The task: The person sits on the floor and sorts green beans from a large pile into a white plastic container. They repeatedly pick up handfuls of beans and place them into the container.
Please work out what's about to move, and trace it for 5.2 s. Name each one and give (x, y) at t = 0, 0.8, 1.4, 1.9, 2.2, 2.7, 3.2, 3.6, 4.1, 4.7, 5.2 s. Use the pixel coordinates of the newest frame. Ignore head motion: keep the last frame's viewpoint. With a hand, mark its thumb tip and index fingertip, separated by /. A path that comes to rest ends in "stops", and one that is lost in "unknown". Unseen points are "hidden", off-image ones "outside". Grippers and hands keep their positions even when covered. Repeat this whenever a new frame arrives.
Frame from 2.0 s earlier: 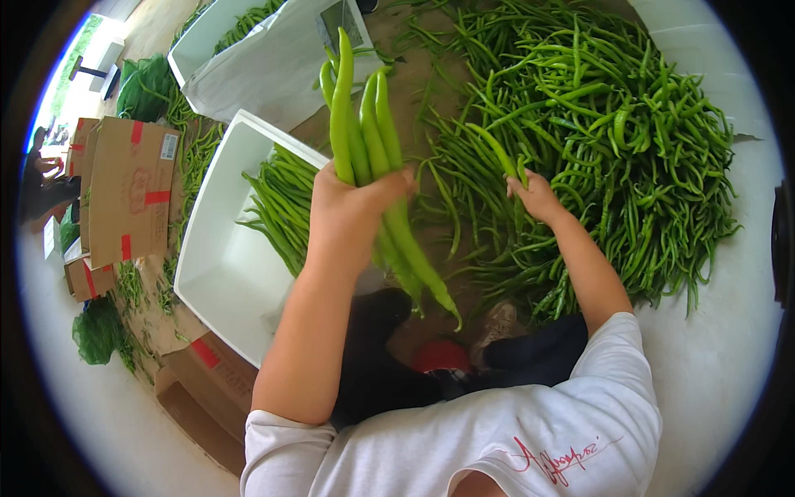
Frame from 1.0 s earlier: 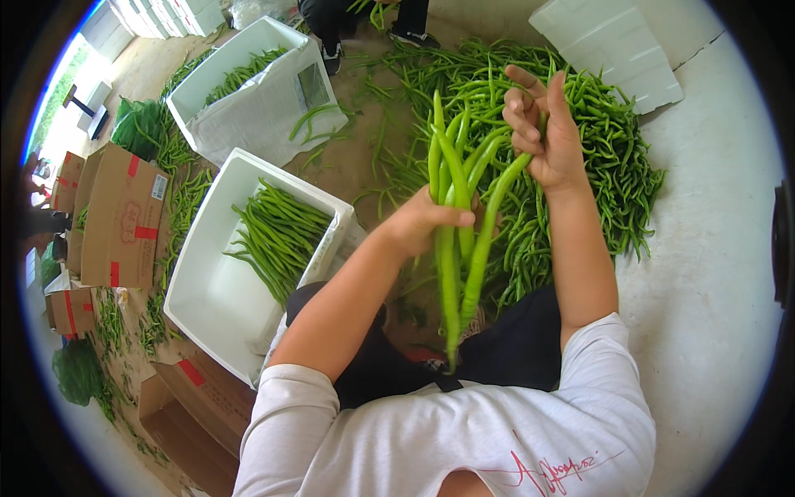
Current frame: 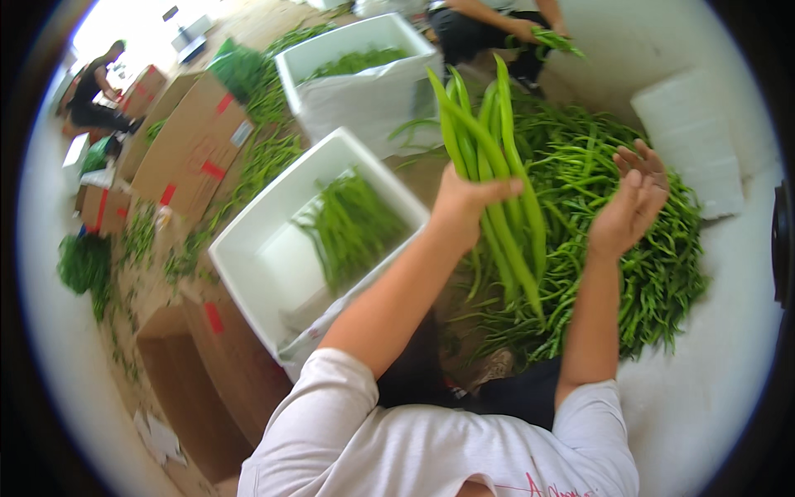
bunch of long green peppers: (492, 180) (332, 249) (354, 227) (354, 227) (354, 227) hidden hidden hidden hidden hidden hidden
straight green pepper: hidden hidden hidden (461, 254) (439, 266) (429, 260) stops
handful of curved green peppers: hidden hidden hidden hidden hidden (466, 248) (463, 255) (455, 260) (474, 269) (472, 257) (456, 223)
left hand: (515, 186)/(501, 160) (313, 227)/(310, 229) (312, 213)/(301, 210) (451, 278)/(448, 280) (447, 272)/(447, 274) (434, 262)/(433, 265) stops
right hand: (633, 172)/(649, 155) (525, 248)/(529, 238) (476, 270)/(483, 263) (459, 266)/(464, 261) (460, 266)/(460, 266) (468, 259)/(482, 246) (453, 264)/(458, 263) (458, 265)/(463, 259) (467, 273)/(476, 280) (468, 264)/(475, 265) (456, 230)/(461, 228)

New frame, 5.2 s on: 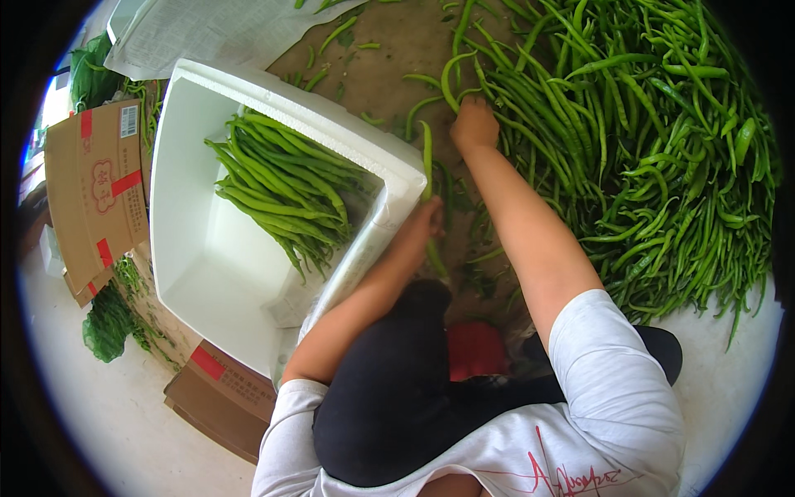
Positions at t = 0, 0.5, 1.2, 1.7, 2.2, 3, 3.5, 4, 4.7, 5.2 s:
straight green pepper: (427, 195) (423, 194) (428, 196) (445, 189) hidden hidden hidden hidden hidden hidden
handful of curved green peppers: (455, 102) (453, 171) (464, 55) (554, 79) (760, 204) (484, 374) (172, 479) hidden hidden hidden
long light green pepper: hidden hidden hidden hidden hidden hidden hidden hidden (253, 169) (340, 194)
left hand: (436, 202)/(434, 204) (433, 201)/(432, 204) (433, 206)/(432, 210) (463, 211)/(468, 209) (561, 240)/(567, 212) (461, 447)/(461, 357) (170, 465)/(173, 460) (255, 245)/(238, 245) (275, 225)/(266, 221) (320, 302)/(308, 300)
right hand: (457, 115)/(466, 109) (447, 200)/(457, 189) (442, 76)/(452, 77) (529, 102)/(525, 93) (746, 233)/(724, 212) (472, 385)/(487, 352) (554, 418)/(564, 408) (565, 341)/(565, 315) (483, 302)/(469, 270) (271, 252)/(264, 145)

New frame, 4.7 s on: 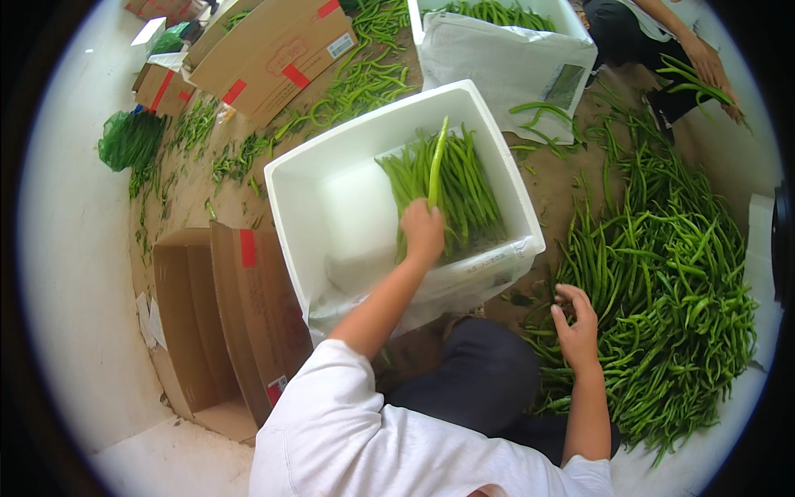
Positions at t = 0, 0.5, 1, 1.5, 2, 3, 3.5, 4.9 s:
long light green pepper: (436, 171) (521, 224) (453, 157) (479, 175) hidden hidden hidden hidden
slender green pepper: hidden hidden hidden (420, 222) (386, 213) hidden hidden hidden
bunch of long green peppers: hidden hidden hidden hidden hidden (610, 278) (585, 277) (552, 274)
left hand: (439, 211)/(431, 205) (459, 267)/(467, 256) (458, 207)/(451, 197) (401, 213)/(392, 215) (391, 199)/(386, 199) (577, 276)/(576, 268) (585, 279)/(588, 276) (574, 277)/(571, 271)
right hand: (557, 308)/(559, 289) (581, 211)/(579, 190) (570, 228)/(576, 212) (579, 284)/(579, 274) (571, 322)/(577, 318) (604, 287)/(607, 281) (571, 300)/(582, 290) (581, 296)/(573, 294)

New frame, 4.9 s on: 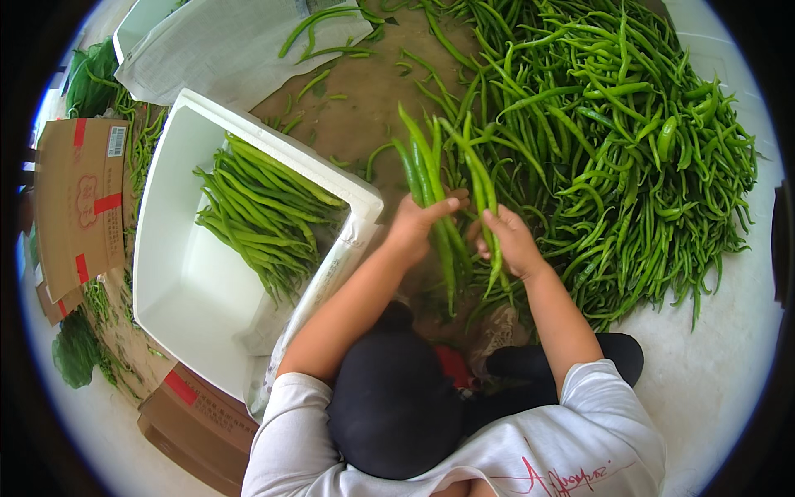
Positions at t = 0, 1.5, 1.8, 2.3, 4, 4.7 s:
bunch of long green peppers: (434, 201) (420, 195) (292, 185) (235, 255) (233, 321) hidden
few curved green peppers: hidden (521, 157) (629, 170) (642, 251) (171, 495) hidden
left hand: (455, 201)/(448, 192) (440, 222)/(441, 195) (304, 234)/(289, 179) (208, 252)/(210, 247) (160, 482)/(165, 477) (510, 315)/(488, 248)
right hand: (484, 211)/(474, 211) (520, 187)/(522, 180) (605, 205)/(602, 188) (623, 279)/(621, 263) (574, 258)/(588, 227) (453, 234)/(464, 215)

